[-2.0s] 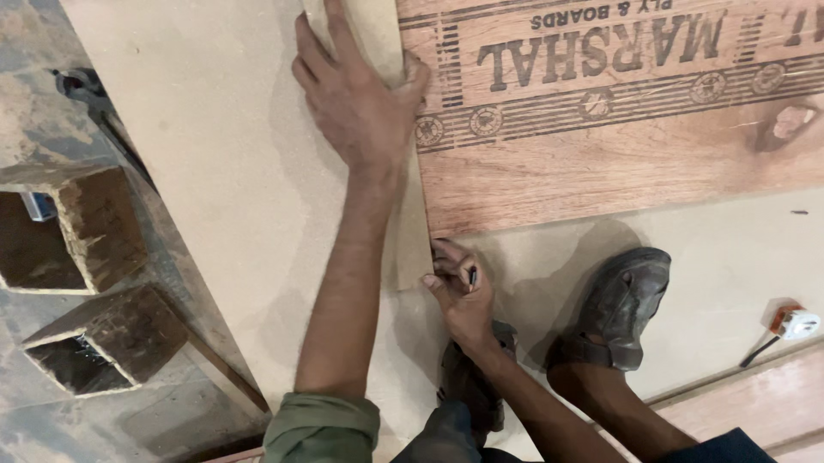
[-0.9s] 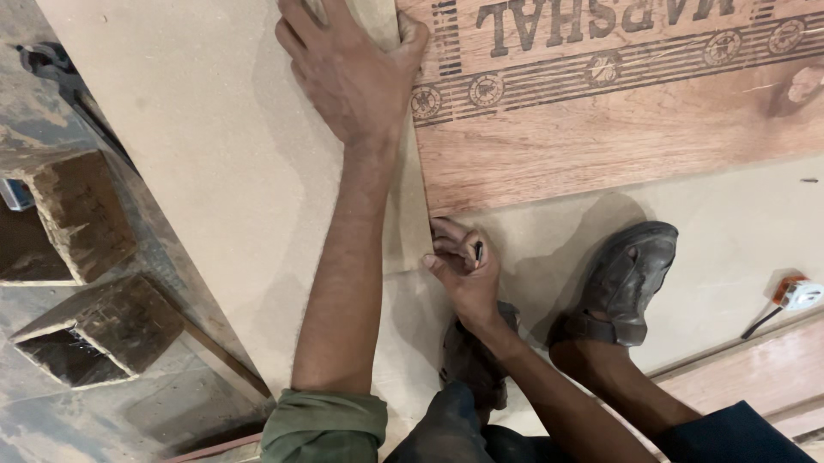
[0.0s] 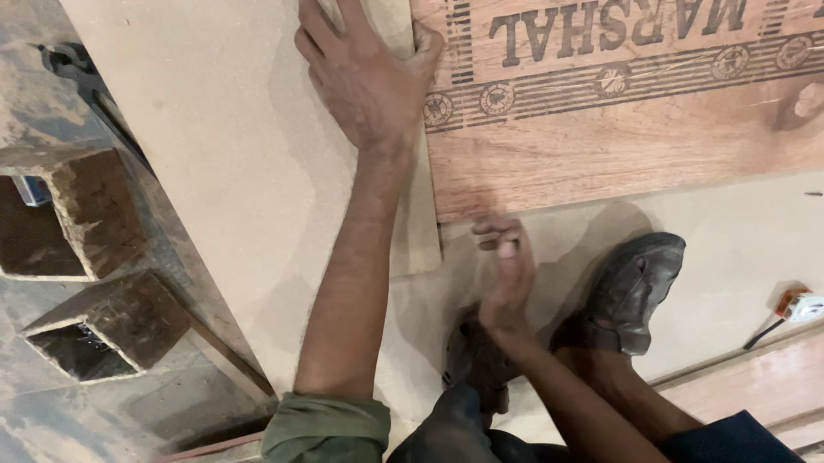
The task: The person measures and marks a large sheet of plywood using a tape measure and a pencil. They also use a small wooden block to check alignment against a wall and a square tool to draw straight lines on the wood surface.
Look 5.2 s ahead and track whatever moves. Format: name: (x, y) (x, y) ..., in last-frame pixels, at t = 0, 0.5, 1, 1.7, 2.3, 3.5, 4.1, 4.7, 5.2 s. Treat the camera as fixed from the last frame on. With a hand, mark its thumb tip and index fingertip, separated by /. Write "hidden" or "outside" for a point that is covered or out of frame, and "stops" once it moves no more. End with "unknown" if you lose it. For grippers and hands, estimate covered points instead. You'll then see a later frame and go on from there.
beige wooden strip: (385, 111) (385, 111) (388, 121) (382, 100) (375, 68) (397, 115) (400, 116) (399, 106) (402, 109)
short dark pencil: (510, 242) (500, 213) (455, 216) (455, 152) hidden hidden hidden hidden hidden
left hand: (434, 35)/outside (420, 23)/outside (381, 15)/outside (382, 19)/outside (367, 24)/outside (439, 34)/outside (445, 30)/outside (441, 36)/outside (455, 40)/outside
right hand: (501, 246)/(486, 238) (483, 208)/(483, 195) (449, 209)/(449, 194) (443, 140)/(440, 123) (433, 16)/outside (440, 260)/(473, 262) stops

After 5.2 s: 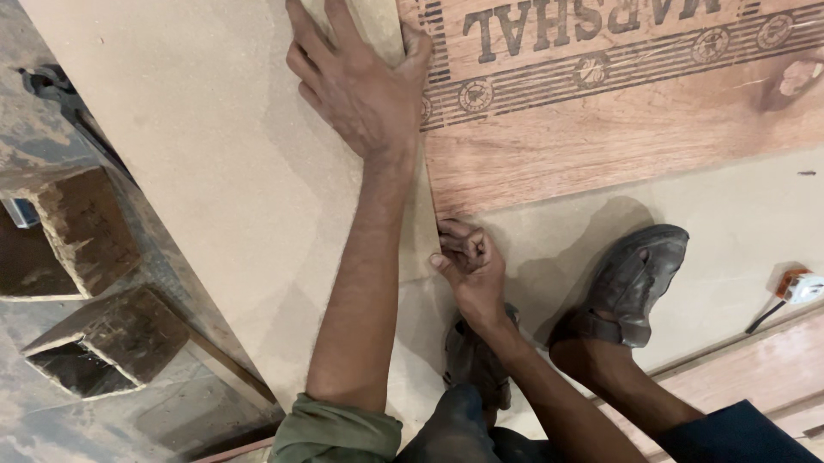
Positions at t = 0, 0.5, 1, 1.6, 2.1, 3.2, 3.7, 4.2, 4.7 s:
beige wooden strip: (380, 111) (379, 115) (379, 111) (384, 118) (381, 109) (377, 92) (345, 177) (321, 246) outside
short dark pencil: hidden hidden (502, 219) (478, 197) (457, 178) (460, 246) (674, 249) outside hidden
left hand: (428, 39)/outside (416, 30)/outside (372, 11)/outside (366, 20)/outside (359, 38)/outside (359, 39)/outside (369, 116)/(280, 79) (384, 187)/(338, 162) (680, 222)/(696, 187)
right hand: (434, 258)/(467, 254) (434, 259)/(469, 254) (484, 210)/(480, 209) (451, 226)/(445, 208) (443, 169)/(441, 153) (473, 271)/(458, 246) (700, 263)/(724, 226) outside (771, 274)/(812, 268)

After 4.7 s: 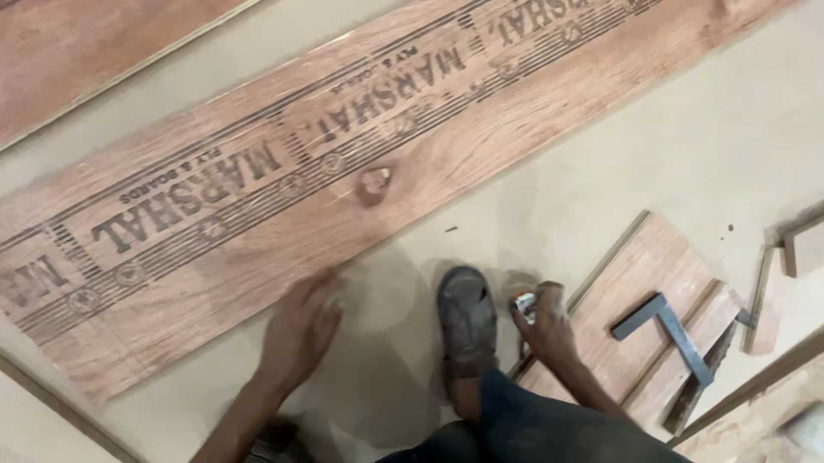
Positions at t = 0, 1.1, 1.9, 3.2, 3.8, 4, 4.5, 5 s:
short dark pencil: hidden hidden hidden (776, 0) outside outside outside (647, 102)
orange and silver tape measure: (525, 306) (548, 275) (613, 155) (522, 172) (588, 117) (600, 109) (598, 105) (545, 133)
left hand: (339, 309)/(338, 279) (259, 213)/(197, 205) (609, 185)/(600, 118) (494, 196)/(482, 196) (554, 132)/(538, 130) (570, 116)/(554, 119) (587, 102)/(572, 105) (540, 129)/(533, 127)
right hand: (512, 304)/(539, 288) (526, 302)/(535, 266) (623, 177)/(612, 166) outside outside outside outside (645, 105)/(639, 100)

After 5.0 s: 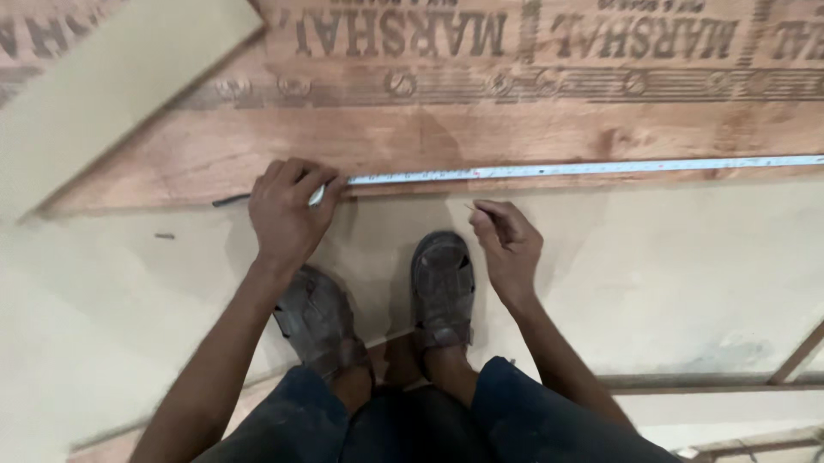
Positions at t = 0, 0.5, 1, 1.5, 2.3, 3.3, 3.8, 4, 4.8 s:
short dark pencil: (482, 212) (447, 193) (447, 197) (447, 195) (438, 195) (470, 212) (465, 224) (466, 222) (484, 177)
orange and silver tape measure: (314, 194) (314, 198) (314, 199) (314, 198) (314, 197) (333, 188) (385, 74) (382, 62) outside
left hand: (339, 181)/(331, 175) (342, 192)/(335, 185) (336, 196)/(338, 191) (337, 193)/(337, 193) (337, 192)/(338, 191) (357, 188)/(351, 178) (411, 73)/(409, 61) (409, 56)/(404, 53) outside
right hand: (477, 215)/(476, 205) (442, 194)/(439, 185) (441, 192)/(439, 185) (441, 190)/(440, 184) (431, 197)/(428, 188) (460, 208)/(461, 200) (454, 220)/(456, 213) (455, 220)/(457, 210) (472, 174)/(475, 165)

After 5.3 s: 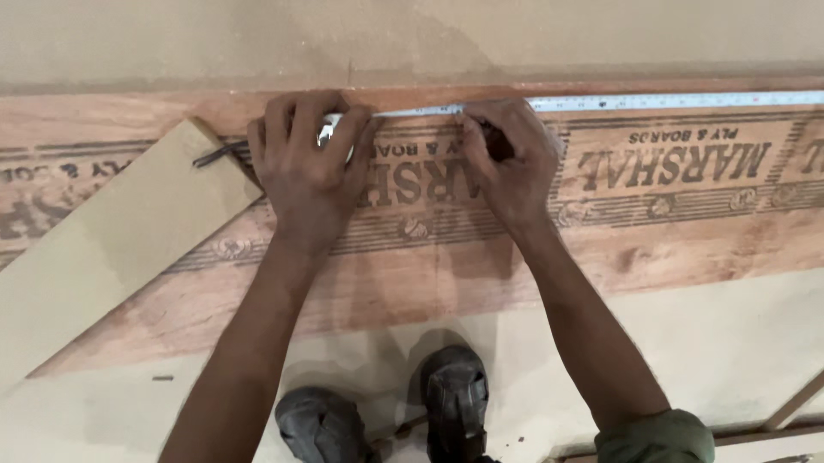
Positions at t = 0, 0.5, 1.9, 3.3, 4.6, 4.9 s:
beige wooden strip: (109, 251) (109, 251) (109, 251) (109, 251) (347, 244) (379, 208)
short dark pencil: (487, 132) (480, 138) (468, 136) hidden hidden (462, 337)
orange and silver tape measure: (332, 131) (332, 145) (335, 142) (510, 316) (357, 392) (357, 392)
left hand: (372, 119)/(362, 114) (365, 128)/(360, 124) (372, 126)/(361, 123) (516, 329)/(513, 326) (398, 290)/(282, 229) (421, 232)/(330, 214)
right hand: (468, 122)/(468, 106) (469, 128)/(467, 115) (457, 129)/(454, 115) (463, 425)/(460, 421) (424, 352)/(410, 345) (438, 341)/(442, 322)

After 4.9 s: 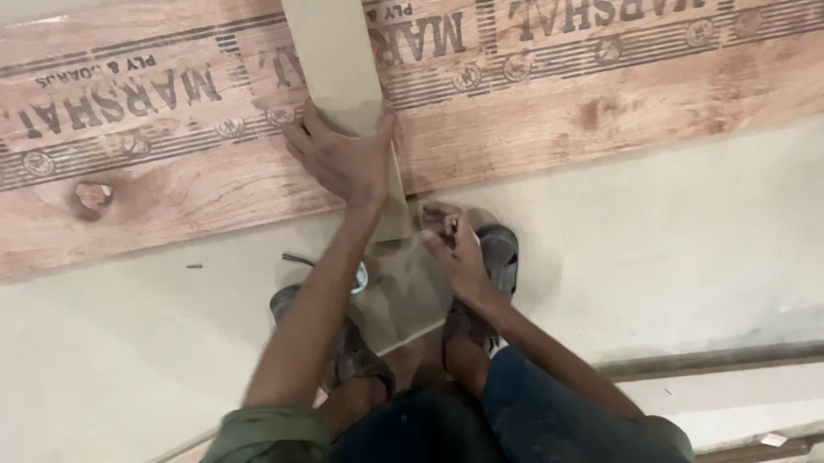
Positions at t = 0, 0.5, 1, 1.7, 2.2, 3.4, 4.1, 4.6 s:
beige wooden strip: (350, 96) (357, 105) (356, 96) (356, 99) (359, 105) (362, 108) (365, 109) (354, 88)
short dark pencil: (453, 228) (446, 230) (444, 229) (446, 232) (450, 231) (438, 203) (430, 207) (402, 14)
left hand: (390, 114)/(308, 99) (396, 111)/(313, 95) (395, 103)/(306, 81) (389, 30)/outside (384, 23)/outside (361, 20)/(310, 4) (349, 25)/(318, 14) (346, 26)/outside
right hand: (430, 232)/(434, 218) (409, 235)/(435, 234) (411, 231)/(430, 230) (409, 236)/(431, 238) (409, 238)/(437, 236) (429, 194)/(422, 171) (424, 205)/(421, 192) (387, 4)/outside

